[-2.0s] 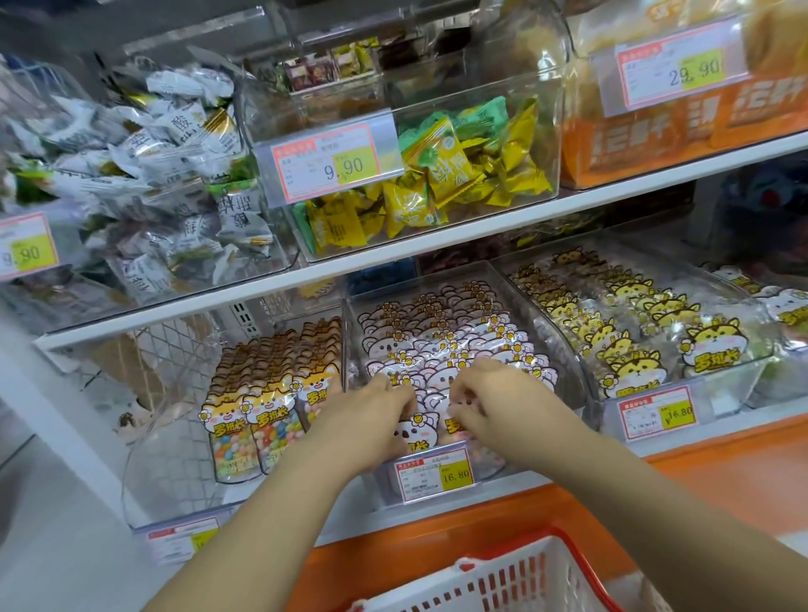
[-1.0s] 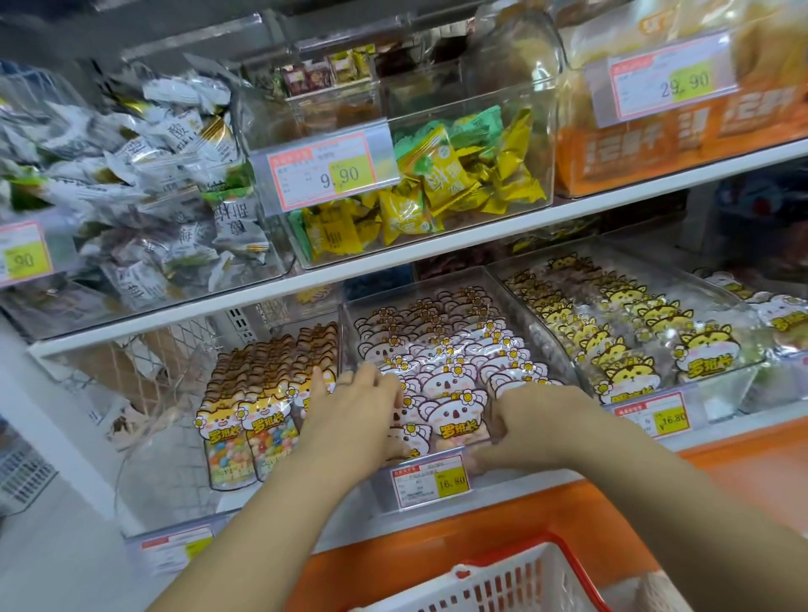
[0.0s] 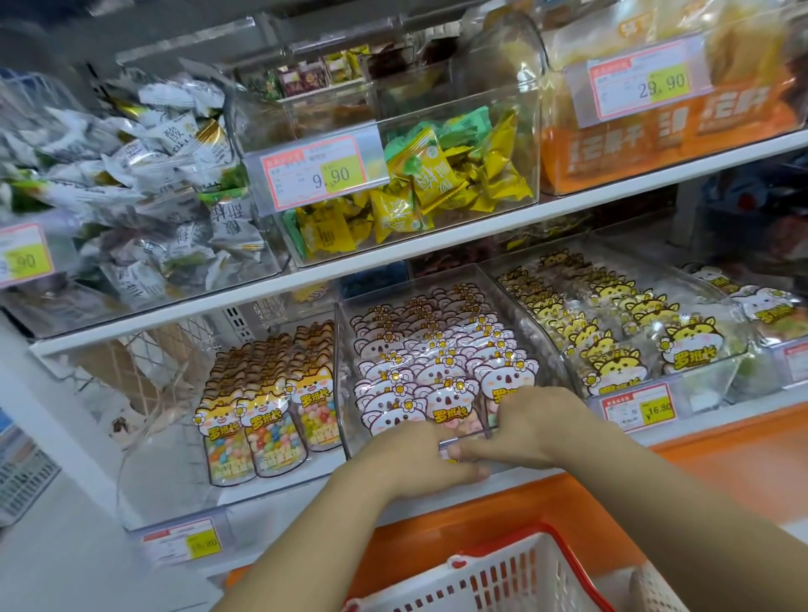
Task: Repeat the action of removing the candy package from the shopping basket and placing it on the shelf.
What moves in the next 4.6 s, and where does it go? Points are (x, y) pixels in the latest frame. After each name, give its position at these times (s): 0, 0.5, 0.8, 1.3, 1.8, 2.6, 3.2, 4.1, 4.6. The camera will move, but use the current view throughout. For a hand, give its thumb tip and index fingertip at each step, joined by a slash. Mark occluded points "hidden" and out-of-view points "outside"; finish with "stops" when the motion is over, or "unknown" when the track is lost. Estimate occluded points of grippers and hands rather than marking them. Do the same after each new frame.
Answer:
white koala candy pouch: (398, 423) (402, 456) stops
left hand: (493, 478)/(474, 461) (456, 470)/(452, 431) (411, 593)/(419, 554) outside outside outside outside outside outside
right hand: (449, 453)/(520, 444) (493, 461)/(493, 431) (466, 611)/(459, 573) outside outside outside outside outside outside

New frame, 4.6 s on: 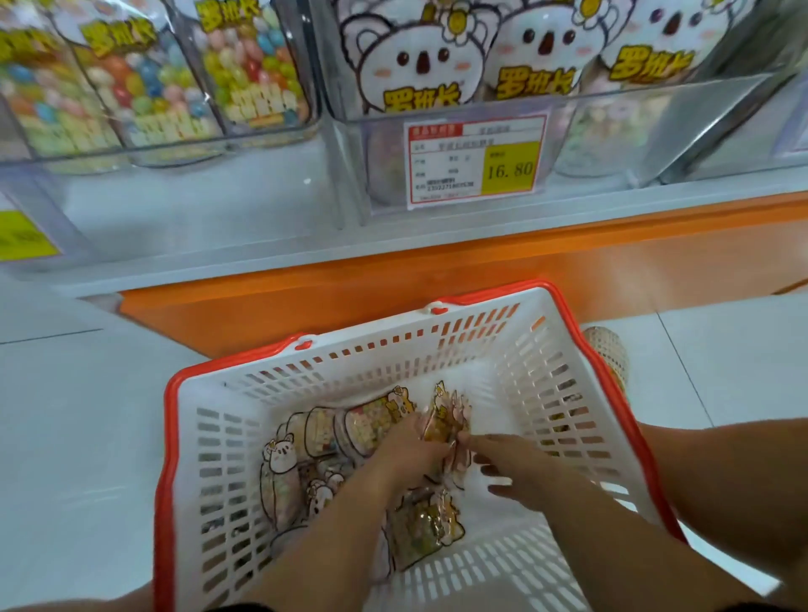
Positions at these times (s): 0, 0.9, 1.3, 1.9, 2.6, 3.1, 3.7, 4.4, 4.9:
yellow shiba candy pouch: (451, 432) (295, 253) (209, 57) (33, 23) (166, 90) hidden hidden hidden hidden
yellow shiba candy pouch: (442, 427) hidden hidden hidden hidden outside (157, 22) outside outside
yellow shiba candy pouch: (434, 419) (58, 230) outside hidden hidden outside outside (162, 112) (158, 110)
left hand: (459, 449)/(450, 432) (154, 269)/(232, 235) outside/(49, 56) unknown
right hand: (455, 440)/(465, 451) (223, 226)/(255, 238) outside outside (113, 93)/(108, 75) outside outside (175, 161)/(172, 185) (215, 183)/(179, 190)

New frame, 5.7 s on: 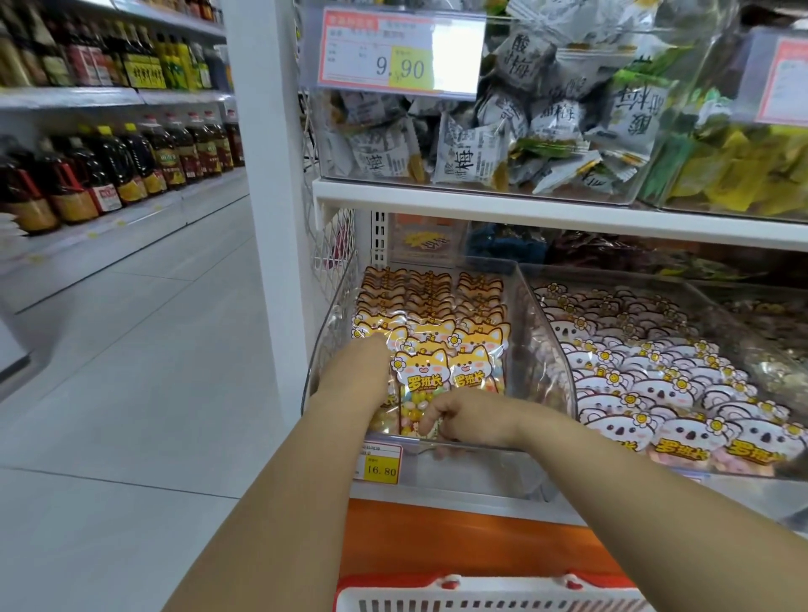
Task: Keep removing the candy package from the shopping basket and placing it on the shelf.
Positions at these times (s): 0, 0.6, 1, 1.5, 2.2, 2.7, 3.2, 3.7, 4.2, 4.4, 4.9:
yellow shiba candy pouch: (423, 385) (422, 366) (426, 370) (428, 371) (428, 366) (428, 365) (427, 362) (428, 369) (429, 375) stops
left hand: (364, 368)/(378, 359) (409, 413)/(424, 411) (425, 420)/(423, 404) (426, 421)/(423, 405) (422, 405)/(418, 399) (416, 411)/(410, 401) (415, 424)/(395, 400) (405, 414)/(395, 420) (479, 524)/(491, 503) outside/(487, 607) outside
right hand: (446, 432)/(419, 438) (436, 429)/(412, 415) (471, 415)/(463, 414) (485, 360)/(477, 322) (445, 421)/(429, 409) (447, 432)/(416, 404) (447, 438)/(407, 401) (460, 426)/(434, 410) outside/(510, 591) outside outside

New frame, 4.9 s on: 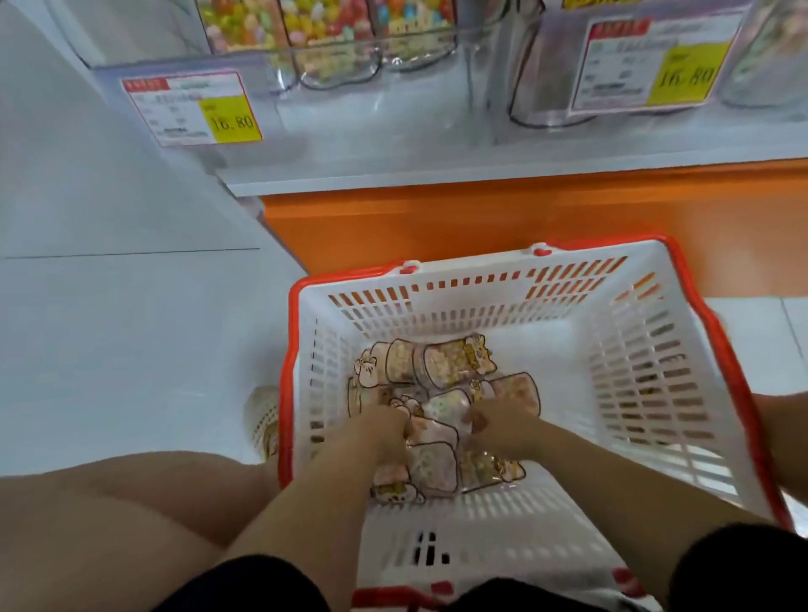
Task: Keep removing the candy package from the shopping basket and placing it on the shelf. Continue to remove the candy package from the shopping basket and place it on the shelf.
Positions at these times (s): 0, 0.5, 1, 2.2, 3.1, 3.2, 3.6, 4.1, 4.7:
white koala candy pouch: (434, 464) (450, 423) (572, 316) outside outside outside outside outside outside
white koala candy pouch: (429, 432) (421, 409) (504, 369) (767, 210) hidden hidden outside outside outside
white koala candy pouch: (393, 473) (398, 437) (502, 419) outside hidden hidden outside outside outside
left hand: (402, 456)/(407, 442) (404, 418)/(400, 420) (457, 321)/(464, 320) (680, 284)/(662, 227) outside outside outside outside outside
right hand: (460, 443)/(466, 431) (457, 409)/(469, 413) (595, 284)/(615, 304) (781, 282)/outside outside outside outside outside outside

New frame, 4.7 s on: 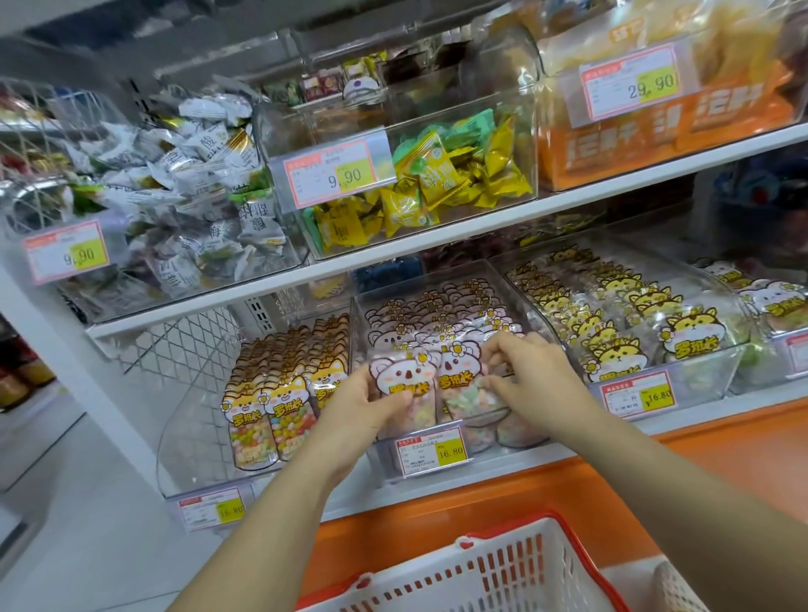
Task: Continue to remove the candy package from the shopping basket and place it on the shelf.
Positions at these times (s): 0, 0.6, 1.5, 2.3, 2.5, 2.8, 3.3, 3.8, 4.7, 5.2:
white koala candy pouch: (518, 427) (514, 422) (508, 417) (513, 416) (510, 414) (513, 418) (519, 409) stops
white koala candy pouch: (463, 382) (453, 407) (463, 411) (472, 413) (473, 412) (471, 411) (468, 419) stops
white koala candy pouch: (407, 394) (408, 420) (411, 413) hidden hidden hidden hidden (409, 436) stops
left hand: (409, 399)/(406, 373) (406, 414)/(412, 383) (470, 428)/(459, 415) (486, 442)/(473, 411) (490, 439)/(478, 406) (492, 439)/(477, 406) (441, 446)/(451, 429) outside outside (397, 602)/(412, 606)
right hand: (479, 385)/(482, 366) (475, 382)/(471, 381) (496, 391)/(486, 388) (508, 384)/(502, 383) (505, 385)/(507, 397) (526, 412)/(529, 419) (500, 447)/(493, 441) outside outside outside

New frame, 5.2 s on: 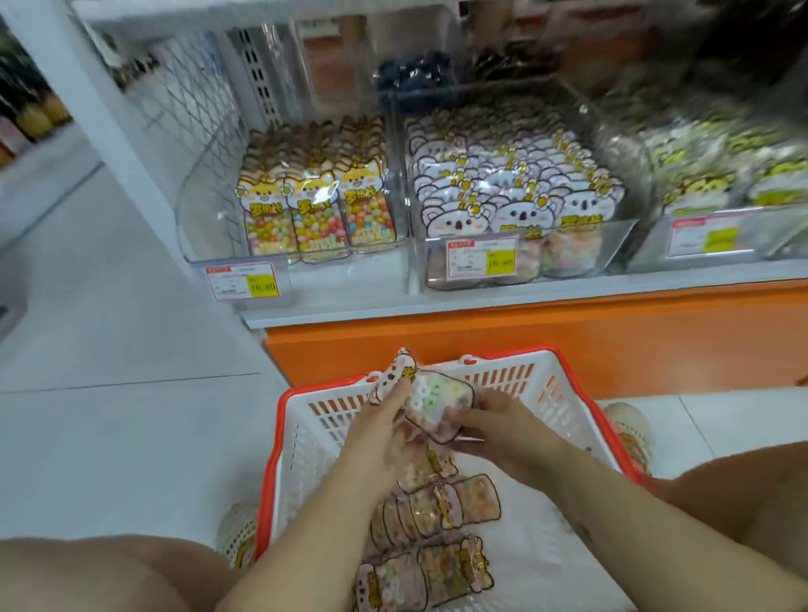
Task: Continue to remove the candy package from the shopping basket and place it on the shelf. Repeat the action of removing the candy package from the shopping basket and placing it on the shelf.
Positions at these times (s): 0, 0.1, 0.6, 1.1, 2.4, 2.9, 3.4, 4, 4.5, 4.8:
white koala candy pouch: (427, 396) (434, 388) (466, 393) (438, 408) (510, 320) (475, 146) (554, 155) (542, 186) (538, 206) (542, 213)
white koala candy pouch: (336, 501) (336, 501) (336, 501) (333, 511) (530, 354) (603, 156) (581, 180) (564, 221) (558, 231) (561, 234)
left hand: (413, 387)/(420, 395) (421, 372)/(424, 376) (384, 376)/(392, 387) (364, 506)/(368, 518) (537, 352)/(482, 256) (481, 172)/(428, 121) (536, 182)/(507, 110) (524, 207)/(517, 155) (519, 211)/(528, 171) (522, 216)/(523, 183)
right hand: (446, 419)/(439, 411) (453, 415)/(450, 401) (451, 402)/(460, 384) (428, 412)/(449, 405) (523, 336)/(506, 307) (619, 139)/(636, 109) (583, 166)/(604, 129) (596, 207)/(569, 161) (593, 229)/(574, 208) (600, 221)/(574, 213)

